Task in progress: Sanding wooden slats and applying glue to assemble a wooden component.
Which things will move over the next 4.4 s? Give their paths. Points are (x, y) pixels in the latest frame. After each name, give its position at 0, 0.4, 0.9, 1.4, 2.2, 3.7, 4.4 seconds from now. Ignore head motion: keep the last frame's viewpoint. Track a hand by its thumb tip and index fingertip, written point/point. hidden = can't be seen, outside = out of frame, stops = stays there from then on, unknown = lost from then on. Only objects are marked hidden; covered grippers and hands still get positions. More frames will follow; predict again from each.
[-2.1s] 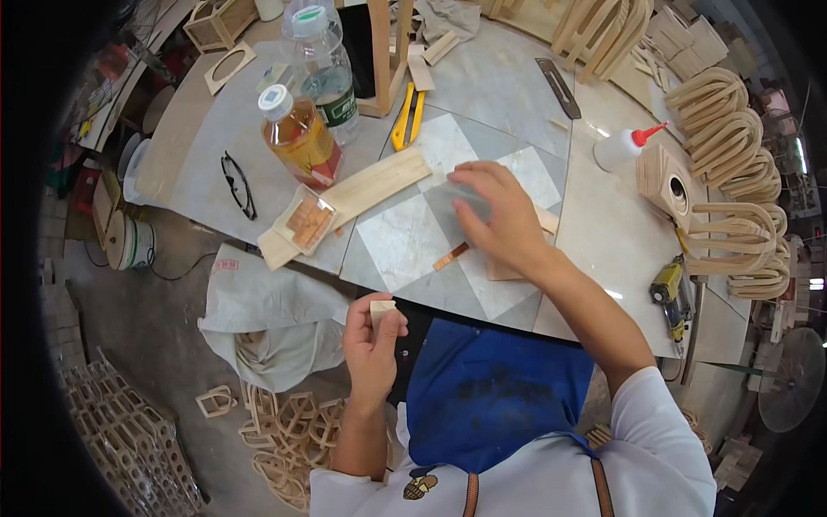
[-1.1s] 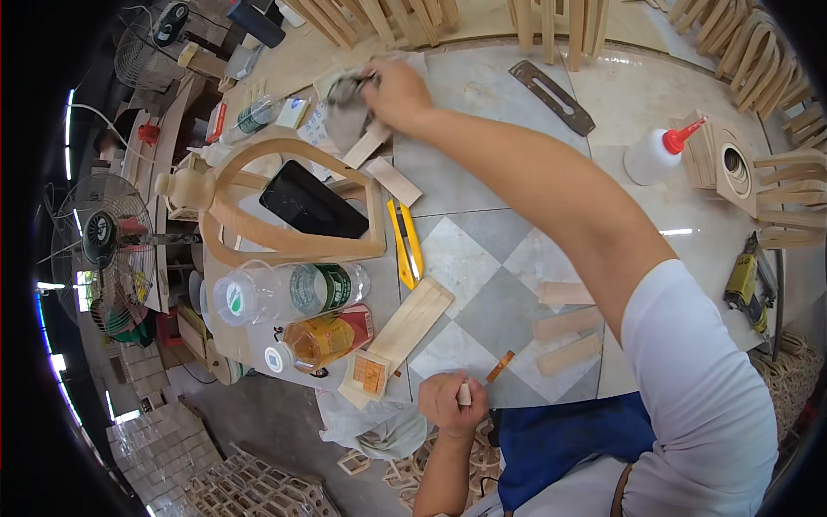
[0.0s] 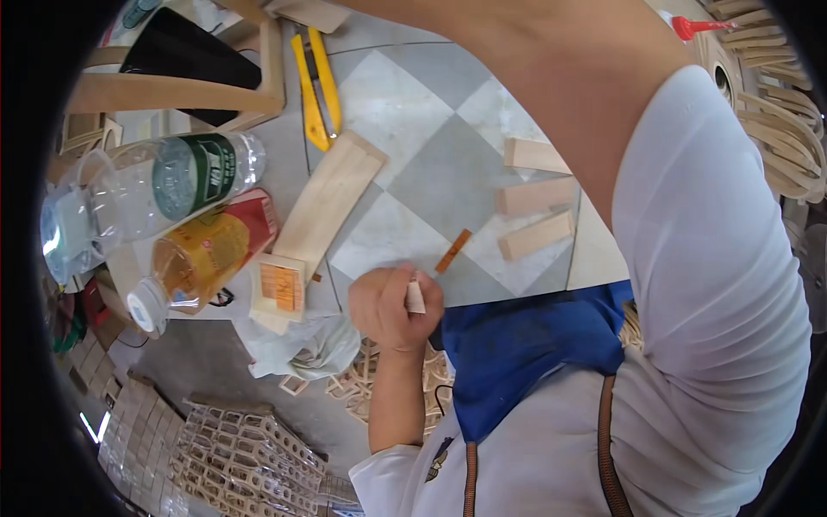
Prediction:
sandpaper sheet with blue print: outside outside outside outside hidden (474, 54) (453, 51)
brownish wooden slat: hidden hidden hidden hidden hidden (588, 41) (540, 112)
pale bevelled wooden slat: (415, 297) (426, 295) (432, 294) (432, 293) (424, 286) (433, 95) (370, 27)
left hand: (417, 268)/(410, 264) (427, 267)/(417, 261) (437, 268)/(424, 264) (434, 266)/(423, 263) (424, 263)/(418, 260) (507, 73)/(475, 56) outside
right hand: (216, 1)/(223, 5) (273, 35)/(279, 37) (229, 18)/(240, 12) outside outside (568, 82)/(536, 57) (553, 76)/(529, 54)

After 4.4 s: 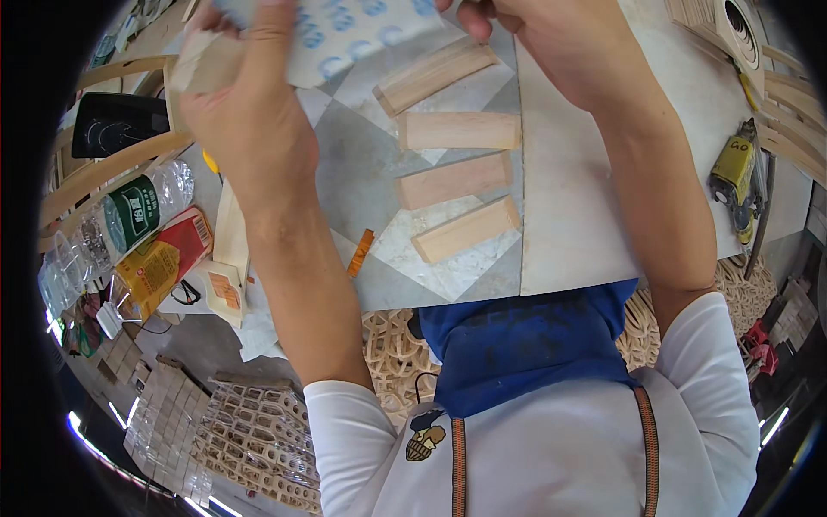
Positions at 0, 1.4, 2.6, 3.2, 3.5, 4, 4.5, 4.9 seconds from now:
sandpaper sheet with blue print: (349, 32) (203, 27) outside (178, 47) (191, 35) (176, 50) (168, 81) (177, 60)
pale bevelled wooden slat: hidden outside hidden outside (431, 1) outside stops
pale bevelled wooden slat: (207, 62) (168, 124) hidden outside outside outside stops
left hand: outside (188, 56)/(170, 75) (271, 24)/outside (176, 82)/(169, 89) (182, 76)/(176, 81) (170, 88)/(168, 90) (164, 128)/(164, 117) (167, 110)/(169, 91)
right hand: (462, 27)/(435, 9) outside (408, 58)/(393, 5) outside outside outside outside outside

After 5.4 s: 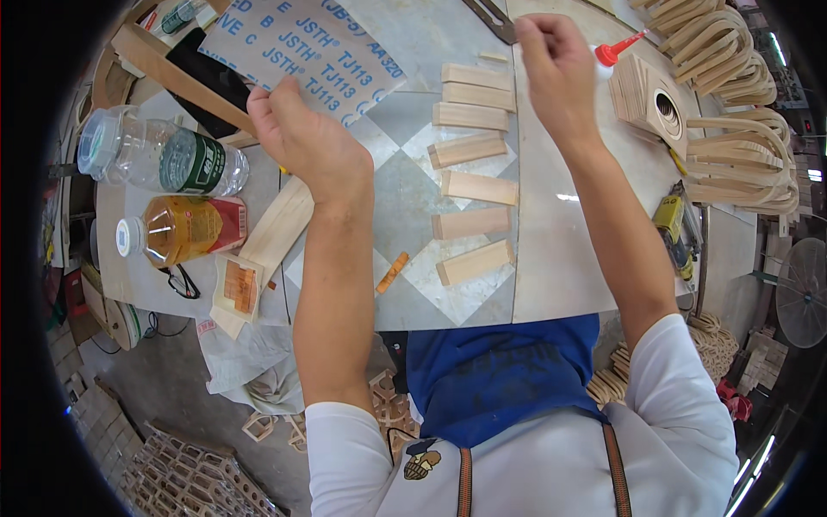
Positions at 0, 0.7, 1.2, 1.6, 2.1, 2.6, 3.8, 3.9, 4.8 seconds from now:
sandpaper sheet with blue print: (304, 54) (352, 48) (353, 47) (353, 57) (370, 59) stops
pale bevelled wooden slat: (474, 262) (460, 248) (467, 212) (472, 195) (478, 195) (466, 194) (468, 192) (467, 191) (455, 191)
pinkish wooden slat: (470, 224) (456, 216) (463, 185) (468, 171) (476, 171) (467, 170) (474, 167) (472, 167) (463, 169)
pale bevelled wooden slat: (479, 189) (456, 179) (456, 159) (459, 148) (473, 147) (468, 146) (474, 143) (473, 144) (471, 150)
brownish wooden slat: (468, 150) (468, 150) (454, 137) (450, 126) (476, 126) stops
pale bevelled wooden slat: (470, 116) (470, 116) (469, 116) (458, 107) (479, 108) stops
left hand: (284, 86)/(277, 73) (339, 64)/(308, 46) (338, 65)/(308, 49) (350, 70)/(302, 46) (479, 84)/(424, 32) (504, 48)/(468, 20) (519, 60)/(494, 25) (509, 70)/(494, 33) (499, 90)/(491, 63)
right hand: (511, 43)/(511, 31) (457, 259)/(439, 199) (459, 227)/(438, 151) (466, 213)/(455, 122) (479, 216)/(492, 126) (472, 203)/(479, 130) (477, 201)/(493, 119) (478, 200)/(496, 118) (467, 199)/(492, 119)

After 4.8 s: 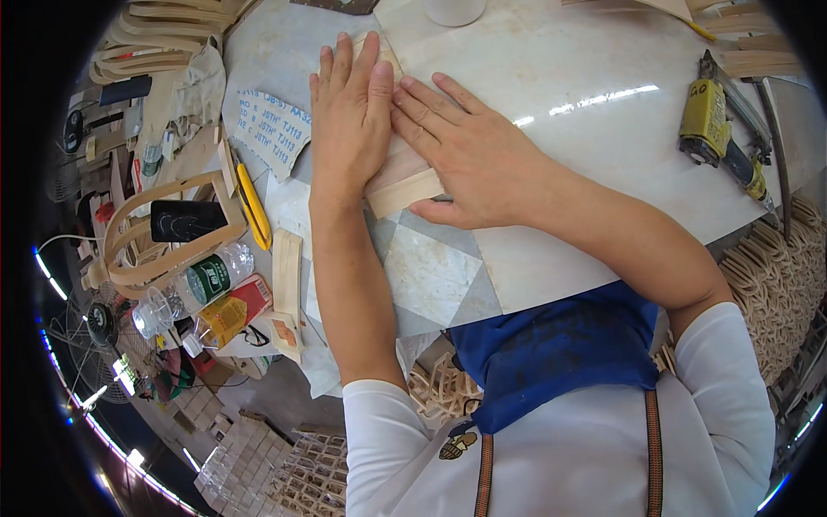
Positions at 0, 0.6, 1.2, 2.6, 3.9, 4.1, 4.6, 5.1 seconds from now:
pale bevelled wooden slat: (398, 146) (379, 147) (386, 144) hidden (383, 138) stops
left hand: (385, 70)/(376, 40) (303, 119)/(325, 66) (284, 155)/(325, 86) (358, 181)/(279, 139) (354, 311)/(331, 302) (361, 318)/(357, 294) (368, 321)/(359, 302) (330, 342)/(328, 328)
right hand: (413, 200)/(391, 108) (417, 190)/(393, 99) (406, 212)/(420, 95) (426, 170)/(409, 87) (402, 104)/(413, 62) (416, 101)/(426, 60) (405, 102)/(416, 62) (401, 99)/(408, 69)

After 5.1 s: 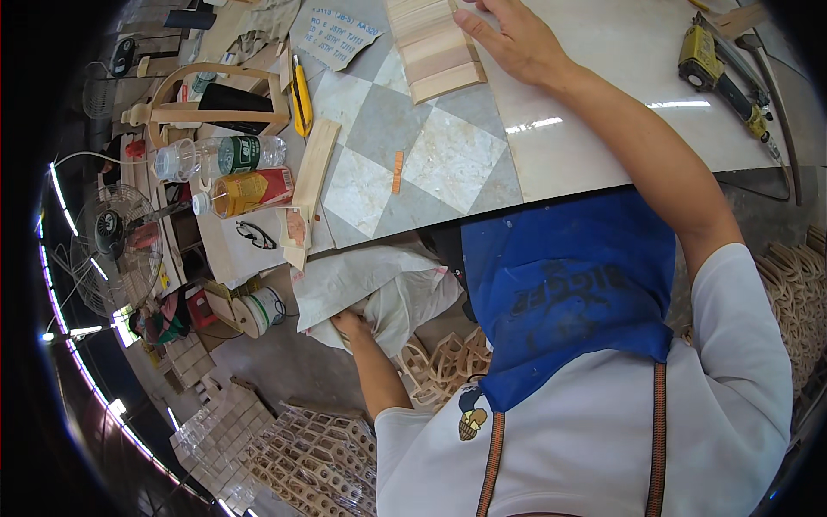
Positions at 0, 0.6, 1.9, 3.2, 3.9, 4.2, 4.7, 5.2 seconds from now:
bunch of wooden slats: hidden (402, 319) (448, 269) (447, 267) (438, 274) (451, 269) stops
pale bevelled wooden slat: hidden hidden (477, 152) (441, 111) stops
pale bevelled wooden slat: hidden hidden hidden (494, 253) (447, 148) (445, 130) stops
left hand: (335, 291)/(336, 279) (376, 335)/(371, 314) (425, 275)/(426, 251) (429, 271)/(429, 244) (417, 280)/(418, 255) (435, 272)/(437, 246) (445, 262)/(439, 235) (455, 261)/(446, 227)
right hand: (452, 18)/(458, 9) (464, 222)/(420, 197) (502, 149)/(490, 133) (517, 271)/(507, 248) (483, 148)/(478, 141) (483, 135)/(478, 126) (493, 270)/(476, 250) (504, 251)/(481, 231)

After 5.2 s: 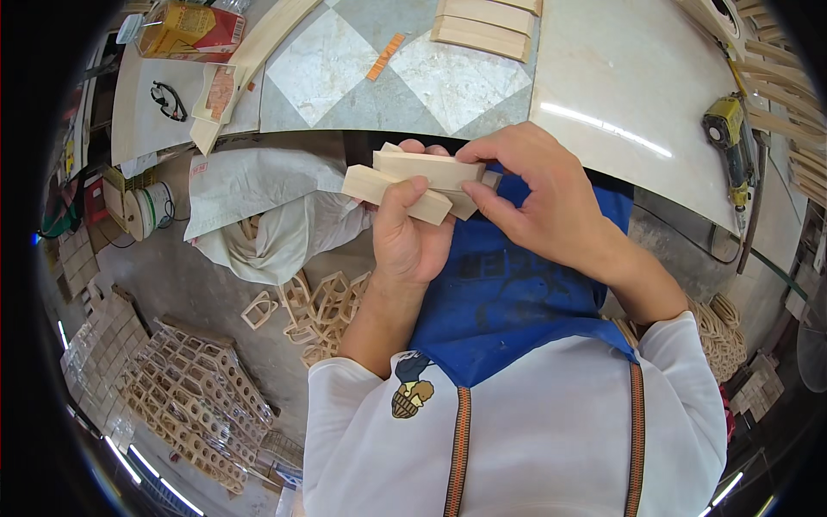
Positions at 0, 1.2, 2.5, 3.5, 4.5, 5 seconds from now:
bunch of wooden slats: (401, 194) (415, 191) (402, 195) (268, 249) hidden hidden
pale bevelled wooden slat: (430, 169) (468, 60) (475, 62) stops
pale bevelled wooden slat: hidden hidden hidden (451, 130) (454, 113) (477, 113)
left hand: (409, 188)/(409, 145) (423, 194)/(414, 151) (414, 201)/(414, 144) (265, 227)/(259, 213) (256, 228)/(247, 223) (447, 153)/(424, 75)
right hand: (475, 196)/(462, 162) (507, 97)/(507, 75) (486, 177)/(480, 147) (483, 153)/(482, 140) (483, 141)/(475, 127) (525, 156)/(553, 101)

